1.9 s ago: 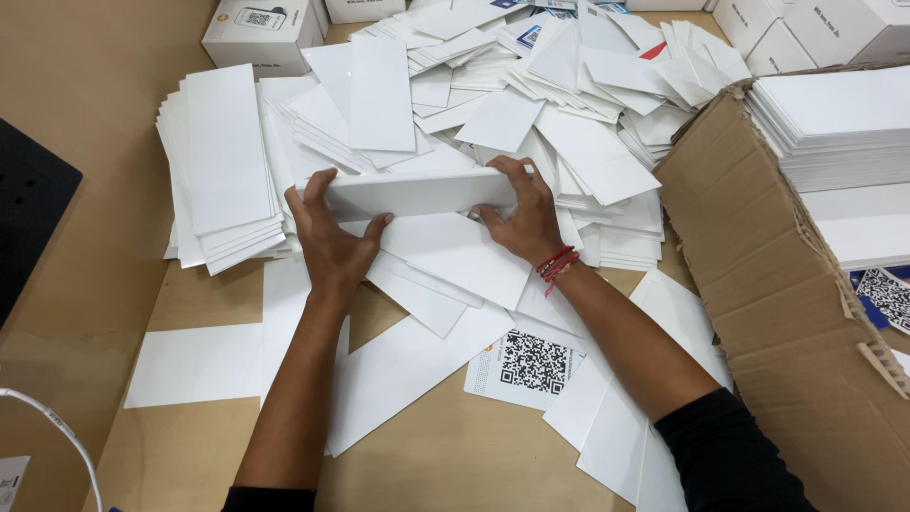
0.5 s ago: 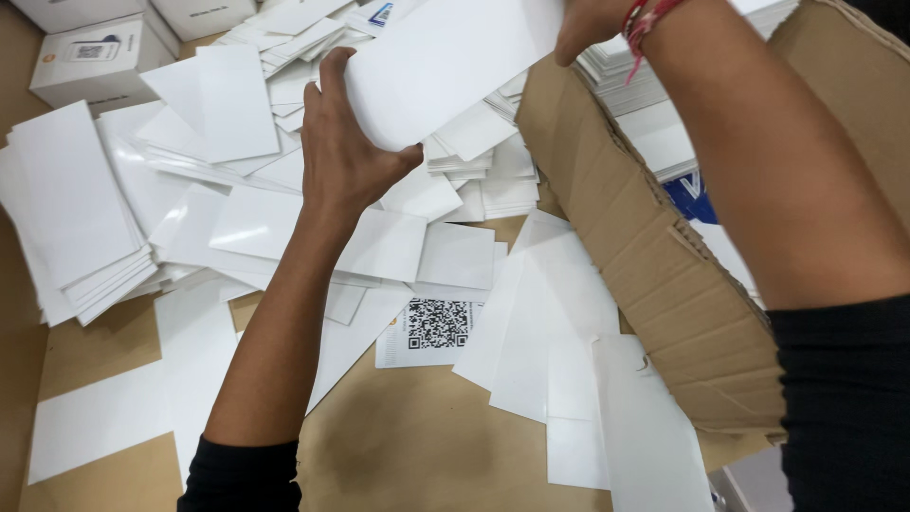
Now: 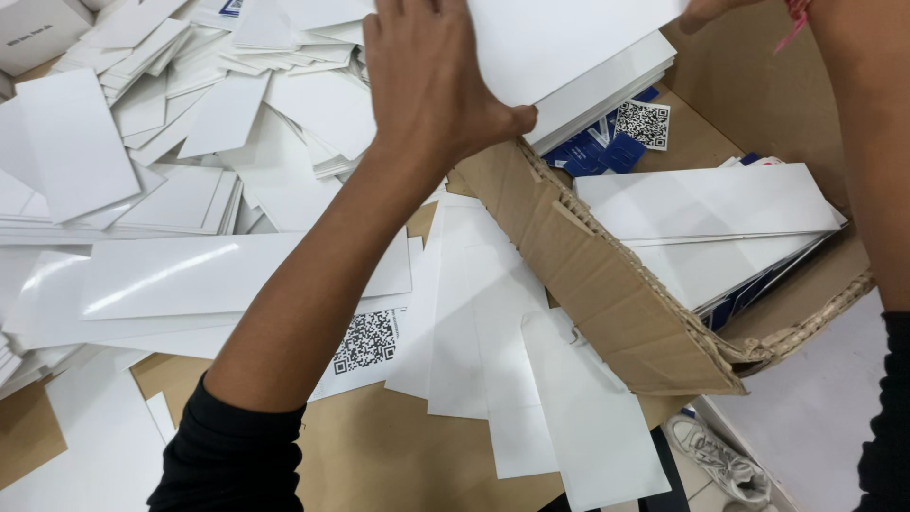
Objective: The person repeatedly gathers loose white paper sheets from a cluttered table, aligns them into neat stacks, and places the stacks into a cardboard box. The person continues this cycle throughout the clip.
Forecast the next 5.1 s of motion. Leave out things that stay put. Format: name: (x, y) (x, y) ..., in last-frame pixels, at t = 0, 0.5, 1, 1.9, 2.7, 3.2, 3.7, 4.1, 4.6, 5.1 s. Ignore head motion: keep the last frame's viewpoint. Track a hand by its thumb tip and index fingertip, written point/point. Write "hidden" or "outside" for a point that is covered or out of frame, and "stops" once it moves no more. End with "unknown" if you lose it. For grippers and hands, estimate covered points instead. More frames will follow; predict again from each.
stack of white paper sheets: (562, 36) (611, 86) (619, 59) (589, 74) (566, 81) stops
stack of white paper sheets: (245, 274) (245, 274) (245, 274) (245, 274) (225, 288) (191, 270) (153, 248) (77, 245) (85, 303) (84, 305)
left hand: (514, 115)/(458, 4) (569, 176)/(535, 124) (553, 119)/(557, 99) (467, 104)/(473, 67) (255, 267)/(181, 234) (172, 264)/(144, 254) (137, 266)/(74, 265) (105, 284)/(43, 273) (36, 300)/(79, 251) (42, 296)/(87, 249)

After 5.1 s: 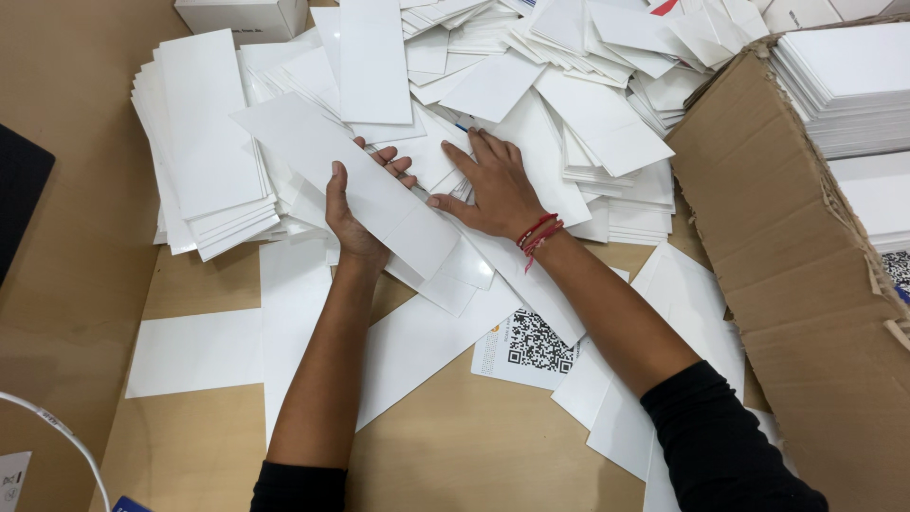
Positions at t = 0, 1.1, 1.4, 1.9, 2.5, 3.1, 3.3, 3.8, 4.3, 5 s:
stack of white paper sheets: (348, 185) (341, 182) (338, 184) (333, 172) (337, 182) (327, 191) (325, 192) (343, 168) (300, 174) (472, 218)
left hand: (335, 163)/(364, 138) (323, 170)/(358, 143) (318, 178)/(347, 147) (314, 183)/(364, 142) (344, 179)/(360, 135) (303, 181)/(355, 136) (294, 181)/(352, 137) (337, 162)/(383, 141) (296, 171)/(332, 133) (454, 193)/(498, 209)
right hand: (430, 201)/(448, 141) (430, 239)/(425, 183) (431, 249)/(424, 199) (428, 257)/(417, 221) (432, 208)/(447, 158) (440, 219)/(445, 161) (445, 208)/(453, 155) (421, 240)/(417, 184) (408, 255)/(417, 182) (466, 134)/(505, 98)

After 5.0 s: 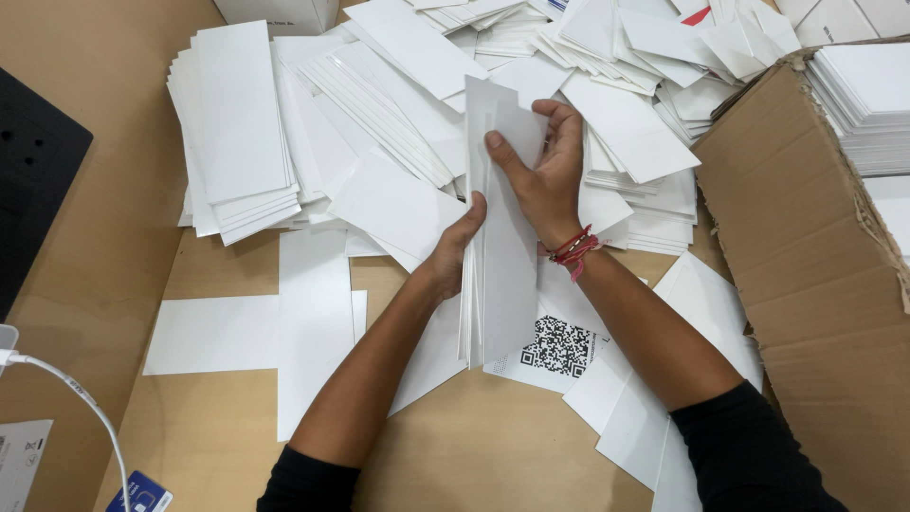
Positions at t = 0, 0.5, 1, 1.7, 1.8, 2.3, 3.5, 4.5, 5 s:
stack of white paper sheets: (498, 220) (371, 182) (409, 185) (453, 158) (448, 162) (430, 154) (486, 120) (428, 148) (413, 170)
left hand: (478, 196)/(519, 214) (370, 170)/(383, 144) (427, 173)/(393, 159) (345, 155)/(363, 158) (334, 156)/(357, 163) (358, 140)/(319, 123) (466, 281)/(464, 218) (434, 173)/(420, 155) (448, 183)/(418, 152)
right hand: (494, 138)/(534, 105) (495, 206)/(451, 175) (489, 188)/(508, 142) (581, 124)/(549, 125) (573, 124)/(540, 131) (537, 134)/(537, 130) (539, 143)/(558, 123) (512, 173)/(514, 138) (478, 187)/(491, 161)

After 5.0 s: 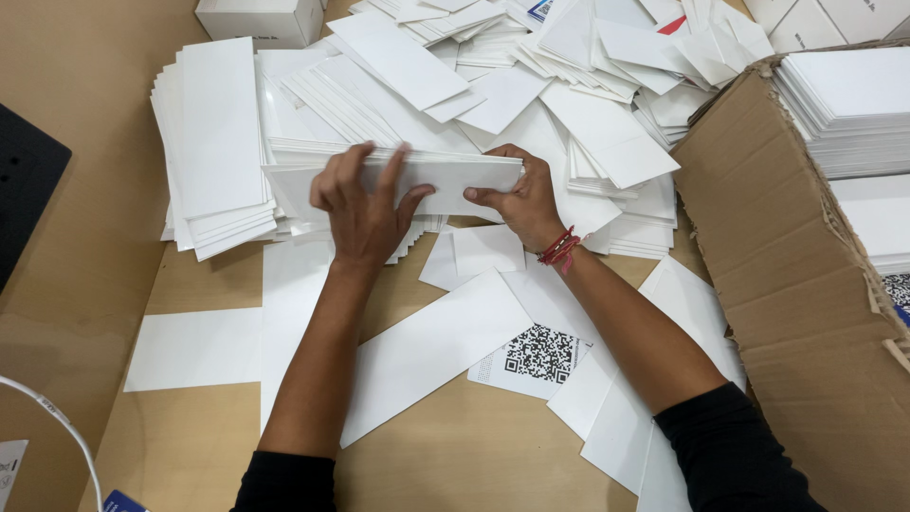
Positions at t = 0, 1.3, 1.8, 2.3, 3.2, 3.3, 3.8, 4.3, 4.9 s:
stack of white paper sheets: (398, 178) (436, 157) (430, 156) (430, 162) (429, 160) (428, 163) (474, 154) (724, 119) outside
left hand: (433, 190)/(401, 160) (389, 182)/(349, 132) (404, 199)/(346, 121) (408, 189)/(347, 139) (406, 194)/(347, 137) (407, 194)/(347, 137) (442, 231)/(358, 137) (621, 219)/(597, 101) outside
right hand: (463, 193)/(475, 167) (484, 169)/(506, 121) (479, 181)/(504, 115) (481, 179)/(508, 120) (484, 191)/(507, 122) (483, 196)/(508, 119) (553, 182)/(545, 89) (846, 170)/(862, 65) outside

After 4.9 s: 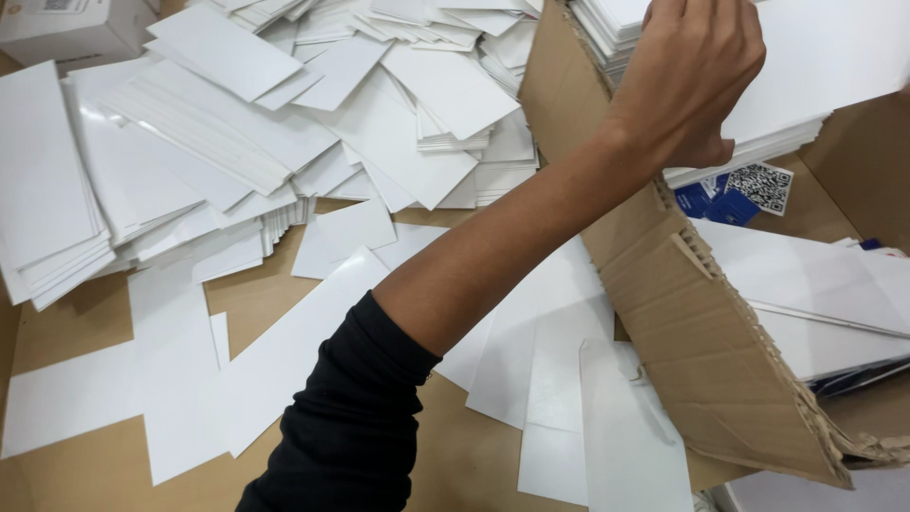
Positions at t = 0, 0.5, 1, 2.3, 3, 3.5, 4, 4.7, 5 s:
stack of white paper sheets: (796, 60) (740, 100) (717, 95) (710, 98) hidden hidden hidden hidden hidden
stack of white paper sheets: (220, 125) (220, 125) (220, 125) (220, 125) (231, 131) (227, 136) (240, 141) (239, 145) (239, 153)
left hand: (704, 113)/(692, 45) (664, 160)/(655, 101) (625, 161)/(638, 100) (285, 192)/(217, 146) (266, 214)/(216, 178) (258, 216)/(213, 182) (255, 217)/(208, 183) (253, 218)/(211, 186) (253, 218)/(214, 189)
right hand: (805, 104)/(798, 10) (824, 116)/(804, 27) (777, 157)/(789, 43) (694, 64)/(706, 25) (251, 178)/(283, 135) (244, 186)/(241, 138) (250, 199)/(256, 134) (267, 200)/(270, 140) (259, 204)/(260, 137)

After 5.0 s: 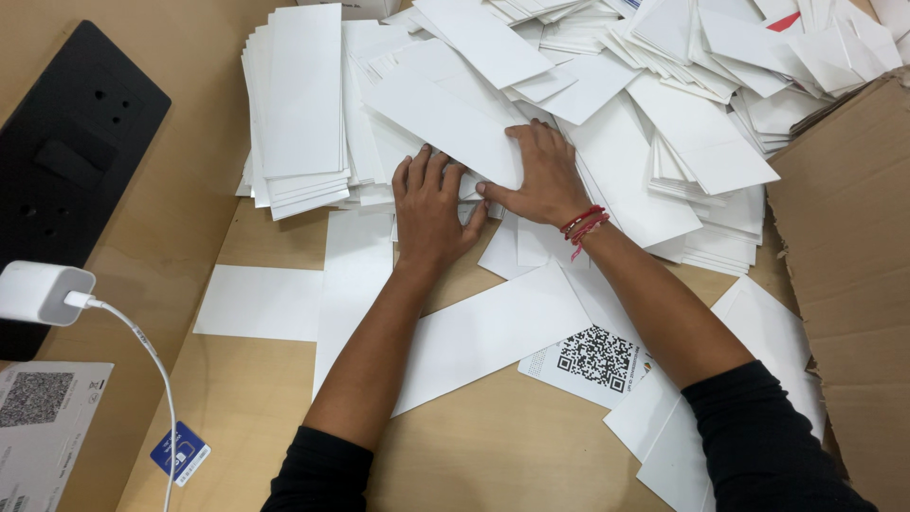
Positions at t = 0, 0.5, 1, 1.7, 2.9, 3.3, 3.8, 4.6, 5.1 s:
stack of white paper sheets: (452, 131) (463, 119) (431, 116) (364, 149) (477, 132) (380, 165) (381, 176) (391, 175) (422, 170)
left hand: (481, 205)/(463, 167) (485, 205)/(469, 168) (468, 175)/(448, 143) (393, 144)/(379, 113) (382, 139)/(359, 132) (370, 146)/(368, 129) (392, 153)/(382, 129) (399, 153)/(391, 131) (421, 159)/(414, 133)
right hand: (483, 192)/(512, 131) (504, 186)/(521, 136) (489, 200)/(499, 134) (472, 205)/(473, 139) (573, 100)/(552, 111) (556, 141)/(489, 148) (494, 181)/(513, 143) (496, 181)/(519, 138) (469, 212)/(458, 179)

